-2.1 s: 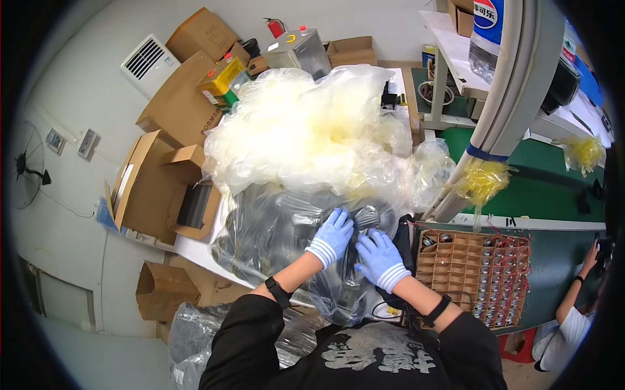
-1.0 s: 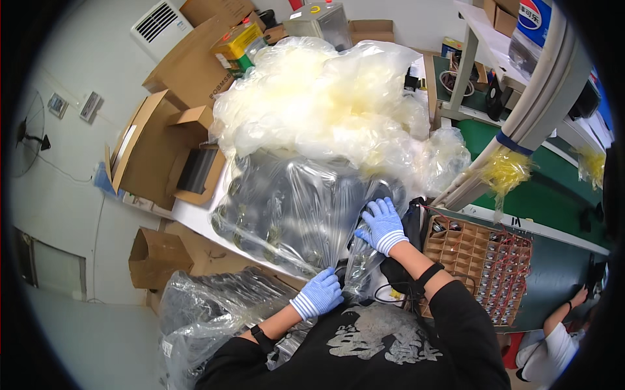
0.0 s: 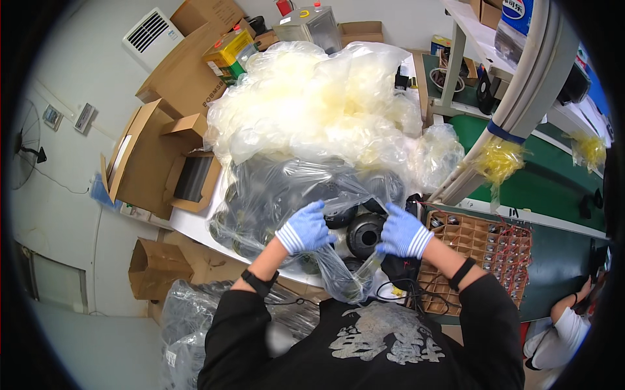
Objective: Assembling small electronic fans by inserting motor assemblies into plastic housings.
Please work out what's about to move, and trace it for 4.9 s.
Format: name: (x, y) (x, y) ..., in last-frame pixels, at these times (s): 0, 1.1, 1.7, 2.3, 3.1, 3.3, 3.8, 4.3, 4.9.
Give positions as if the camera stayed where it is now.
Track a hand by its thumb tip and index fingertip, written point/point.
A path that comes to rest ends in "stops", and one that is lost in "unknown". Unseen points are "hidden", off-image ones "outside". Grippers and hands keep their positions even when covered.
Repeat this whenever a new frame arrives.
black housing half with grille: (340, 273) (340, 273) (339, 269) (338, 264) (358, 286) (367, 282) (374, 292) (355, 305) (366, 304)
black domed housing half: (354, 271) (354, 271) (353, 268) (352, 265) (379, 279) (390, 275) (404, 285) (380, 299) (386, 285)
strip of clear yellowish tape: hidden hidden hidden hidden (373, 261) (380, 259) (387, 272) (367, 296) (391, 284)
left hand: (334, 239)/(318, 236) (322, 266)/(308, 264) (351, 263)/(349, 251) (327, 260)/(324, 235) (358, 270)/(356, 252) (357, 259)/(358, 235) (355, 290)/(361, 239) (360, 278)/(367, 260) (366, 290)/(366, 270)
right hand: (379, 248)/(392, 240) (384, 284)/(386, 271) (362, 298)/(363, 284) (374, 282)/(380, 269) (379, 289)/(369, 243) (369, 305)/(404, 238) (401, 309)/(415, 230) (389, 309)/(377, 268) (374, 303)/(389, 260)

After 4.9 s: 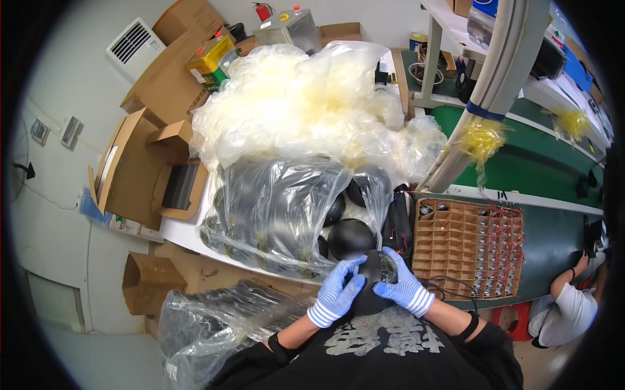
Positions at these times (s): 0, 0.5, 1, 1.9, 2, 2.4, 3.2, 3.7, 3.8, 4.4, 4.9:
black housing half with grille: (364, 291) (371, 291) (366, 295) (365, 314) (366, 313) (362, 313) (361, 306) (359, 305) (356, 305) (334, 284) (339, 286)
black domed housing half: (383, 270) (403, 285) (405, 295) (403, 313) (404, 312) (403, 315) (397, 310) (398, 307) (396, 304) (417, 263) (424, 246)
strip of clear yellowish tape: (387, 271) (403, 276) (410, 283) (438, 304) (441, 302) (475, 295) (541, 197) (482, 172) stops
left hand: (363, 280)/(361, 259) (346, 283)/(355, 268) (379, 266)/(395, 256) (382, 288)/(403, 285) (382, 287)/(403, 284) (369, 287)/(392, 286) (365, 280)/(386, 280) (361, 277)/(386, 275) (356, 275)/(382, 274) (321, 237)/(337, 237) (312, 233)/(323, 261)
right hand: (373, 291)/(383, 248) (401, 296)/(386, 255) (401, 293)/(397, 269) (439, 301)/(431, 297) (440, 300)/(432, 296) (482, 262)/(471, 254) (511, 193)/(510, 187) (482, 158)/(485, 169) (467, 184)/(469, 190) (422, 288)/(416, 238) (442, 265)/(422, 231)

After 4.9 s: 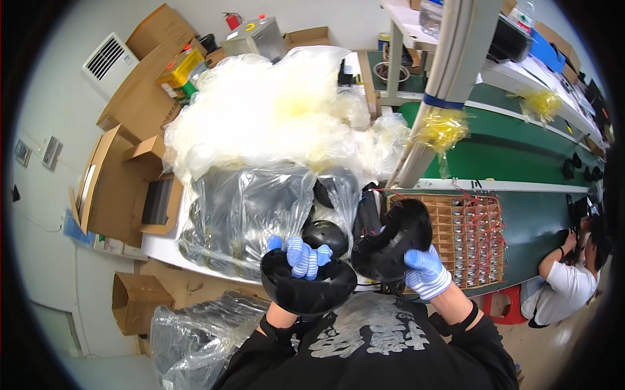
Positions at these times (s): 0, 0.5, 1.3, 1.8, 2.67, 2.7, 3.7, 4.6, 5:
black housing half with grille: (308, 287) (318, 275) (325, 253) (323, 266) (343, 256) (345, 257) (351, 303) (349, 303) (344, 302)
black domed housing half: (393, 242) (479, 197) (518, 152) stops
left hand: (277, 237)/(290, 264) (286, 234)/(302, 253) (308, 214)/(315, 233) (288, 213)/(294, 235) (357, 309)/(341, 285) (362, 311)/(346, 288) (341, 295)/(361, 285) (334, 283)/(359, 279) (328, 281)/(355, 281)
right hand: (410, 259)/(389, 227) (488, 199)/(478, 195) (387, 270)/(383, 230) (378, 281)/(376, 274) (423, 203)/(423, 203) (412, 219)/(404, 216) (450, 211)/(449, 208) (455, 194)/(461, 197) (458, 202)/(457, 203)

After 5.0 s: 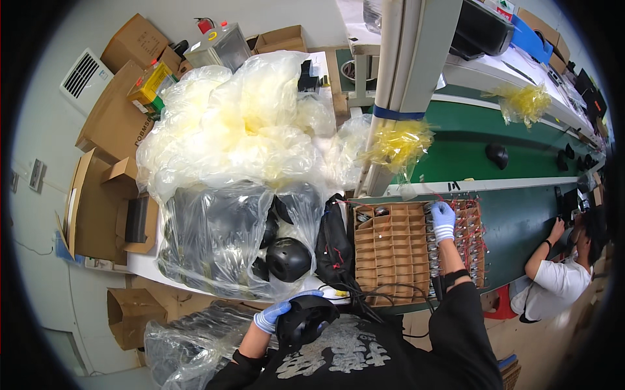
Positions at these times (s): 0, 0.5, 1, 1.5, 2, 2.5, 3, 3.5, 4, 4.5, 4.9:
black housing half with grille: (306, 321) (309, 315) (310, 316) (301, 302) (279, 286) (303, 307) (315, 315) (322, 316) stops
small round metal driver with red wires: (433, 210) (426, 272) (423, 276) (413, 286) outside (249, 376) (288, 351) (301, 335) (311, 330) stops
left hand: (286, 302)/(318, 297) (291, 294)/(323, 295) (296, 297)/(328, 296) (277, 281)/(318, 279) (258, 271)/(304, 258) (293, 299)/(326, 283) (308, 308)/(330, 288) (314, 310)/(333, 290) (311, 310)/(335, 290) stops
right hand: (432, 206)/(432, 206) (428, 255)/(425, 255) (408, 284)/(416, 276) (399, 278)/(413, 261) (365, 378)/(334, 368) (341, 339)/(346, 325) (337, 336)/(333, 326) (337, 327)/(332, 317) stops

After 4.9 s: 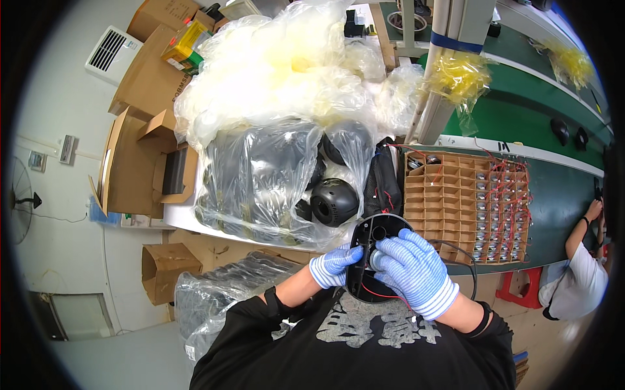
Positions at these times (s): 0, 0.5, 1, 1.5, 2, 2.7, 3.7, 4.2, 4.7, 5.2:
black housing half with grille: (374, 257) (386, 254) (506, 137) (534, 122) (520, 107) stops
small round metal driver with red wires: (377, 260) (403, 248) (494, 149) (508, 127) (520, 106) stops
black housing half with grille: (329, 205) (329, 205) (332, 195) (345, 204) (335, 213) (369, 238) (371, 261) (387, 297) (390, 278) (370, 216)
black domed housing half: (342, 197) (342, 197) (345, 193) (354, 192) (347, 202) (369, 208) (383, 230) (378, 260) (348, 274) (381, 243)
strip of clear yellowish tape: hidden hidden hidden hidden hidden (354, 209) (366, 233) (369, 262) (340, 267) (384, 242)
left hand: (359, 250)/(383, 239) (374, 239)/(402, 243) (334, 204)/(342, 197) (325, 201)/(338, 180) (333, 191)/(341, 176) (346, 222)/(338, 193) (345, 218)/(365, 207) (359, 220)/(380, 212) (352, 223)/(390, 234) (357, 225)/(347, 198)
right hand: (382, 278)/(381, 262) (413, 227)/(409, 211) (486, 176)/(482, 171) (522, 141)/(520, 138) (512, 150)/(512, 146) (359, 270)/(382, 200) (391, 266)/(380, 209) (399, 255)/(369, 235) (410, 238)/(405, 229) (382, 268)/(409, 246)

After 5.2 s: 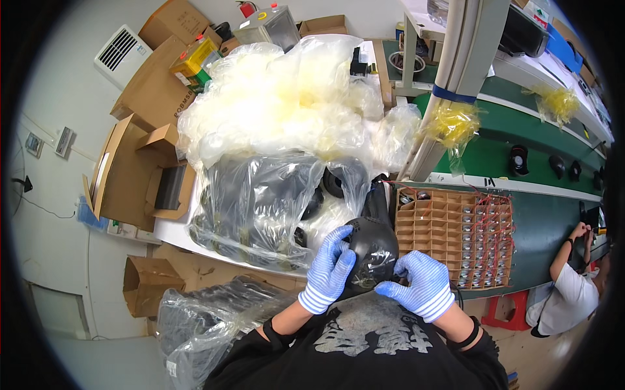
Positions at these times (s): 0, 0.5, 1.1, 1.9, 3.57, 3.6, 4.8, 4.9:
black housing half with grille: (366, 246) (367, 244) (358, 288) (352, 287) (355, 278) (356, 278) (261, 227) (259, 231)
black domed housing half: (375, 270) (382, 262) (380, 286) (379, 280) (458, 218) (455, 222) (430, 195) (430, 195)
strip of clear yellowish tape: (379, 268) (383, 252) (389, 266) (455, 127) hidden hidden hidden hidden
left hand: (355, 253)/(346, 229) (365, 261)/(348, 229) (375, 266)/(380, 253) (362, 268)/(371, 257) (328, 224)/(340, 245) (327, 222)/(339, 243) (241, 215)/(251, 207) (233, 218)/(241, 206)
right hand: (377, 291)/(401, 272) (370, 283)/(391, 262) (389, 274)/(393, 275) (498, 123)/(468, 122) (484, 208)/(470, 206) (477, 209)/(468, 209) (451, 237)/(456, 238) (469, 192)/(472, 198)

